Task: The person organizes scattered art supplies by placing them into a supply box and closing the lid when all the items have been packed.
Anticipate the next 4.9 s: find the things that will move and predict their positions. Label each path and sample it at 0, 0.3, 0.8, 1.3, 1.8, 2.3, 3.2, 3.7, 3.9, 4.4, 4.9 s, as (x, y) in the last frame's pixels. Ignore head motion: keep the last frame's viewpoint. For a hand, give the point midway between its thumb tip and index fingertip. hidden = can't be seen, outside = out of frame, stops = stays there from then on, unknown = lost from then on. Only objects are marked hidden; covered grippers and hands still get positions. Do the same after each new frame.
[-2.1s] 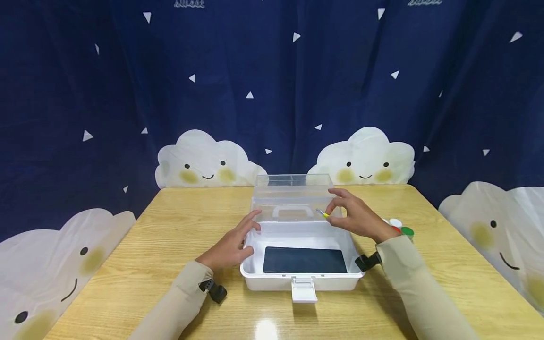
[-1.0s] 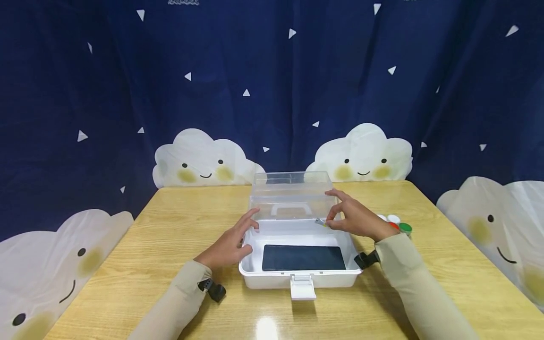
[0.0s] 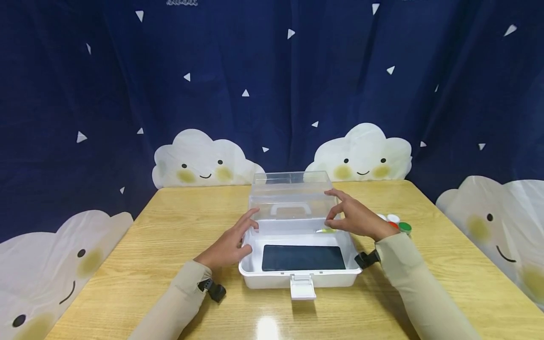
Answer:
right hand: (329, 225) (329, 225) (328, 222) (337, 215) (350, 212) (360, 215) (370, 223) (372, 225) stops

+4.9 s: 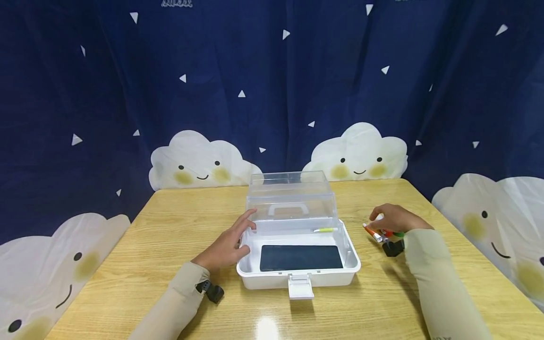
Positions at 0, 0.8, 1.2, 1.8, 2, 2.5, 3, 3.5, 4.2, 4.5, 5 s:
orange and white pen: (373, 233) (373, 233) (371, 232) (369, 233) (367, 233) (366, 234) (365, 233) (368, 231) (369, 227) (365, 225) (364, 222)
right hand: (371, 225) (375, 230) (376, 233) (374, 234) (373, 235) (371, 235) (373, 236) (375, 233) (374, 228) (371, 227) (369, 224)

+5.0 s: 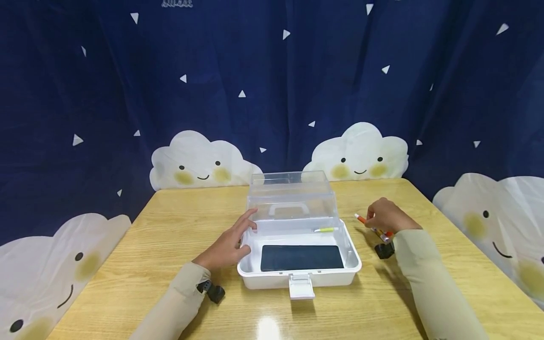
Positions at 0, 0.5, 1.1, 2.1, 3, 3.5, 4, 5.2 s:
orange and white pen: (365, 222) (363, 220) (358, 212) (346, 211) (337, 214) (330, 215) (327, 218) (324, 223)
right hand: (369, 224) (366, 221) (362, 215) (351, 214) (341, 216) (335, 218) (332, 220) (331, 222)

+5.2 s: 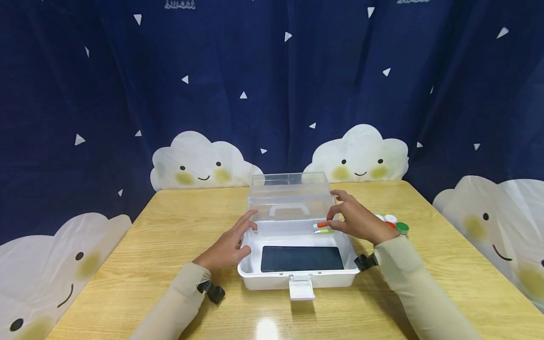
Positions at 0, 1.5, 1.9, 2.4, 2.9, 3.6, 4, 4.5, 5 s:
right hand: (331, 224) (330, 224) (329, 224) (337, 216) (346, 213) (356, 215) (364, 218) (371, 220) (374, 223)

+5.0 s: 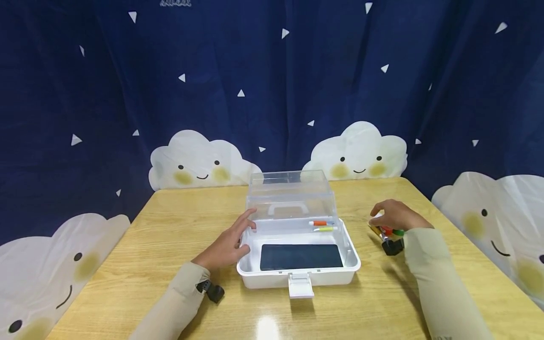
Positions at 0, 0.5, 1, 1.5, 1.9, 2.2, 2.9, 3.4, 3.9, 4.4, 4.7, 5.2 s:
right hand: (373, 221) (373, 221) (373, 223) (376, 227) (378, 232) (377, 232) (382, 234) (379, 233) (378, 233) (377, 233) (378, 234) (382, 232)

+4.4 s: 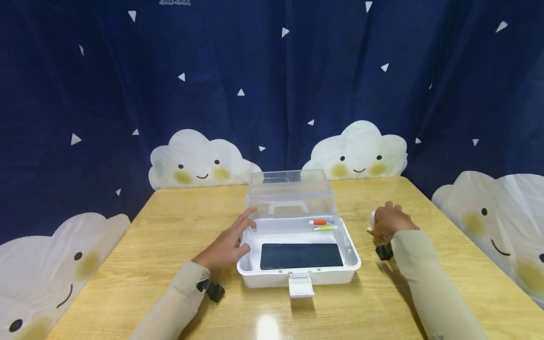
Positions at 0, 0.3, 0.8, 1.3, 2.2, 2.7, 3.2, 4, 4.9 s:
amber-yellow and white pen: (374, 231) (374, 230) (374, 230) (372, 227) (363, 216) (359, 212) (355, 208) (350, 204) (338, 207)
right hand: (377, 233) (378, 233) (382, 231) (376, 228) (364, 217) (361, 215) (358, 210) (352, 205) (340, 209)

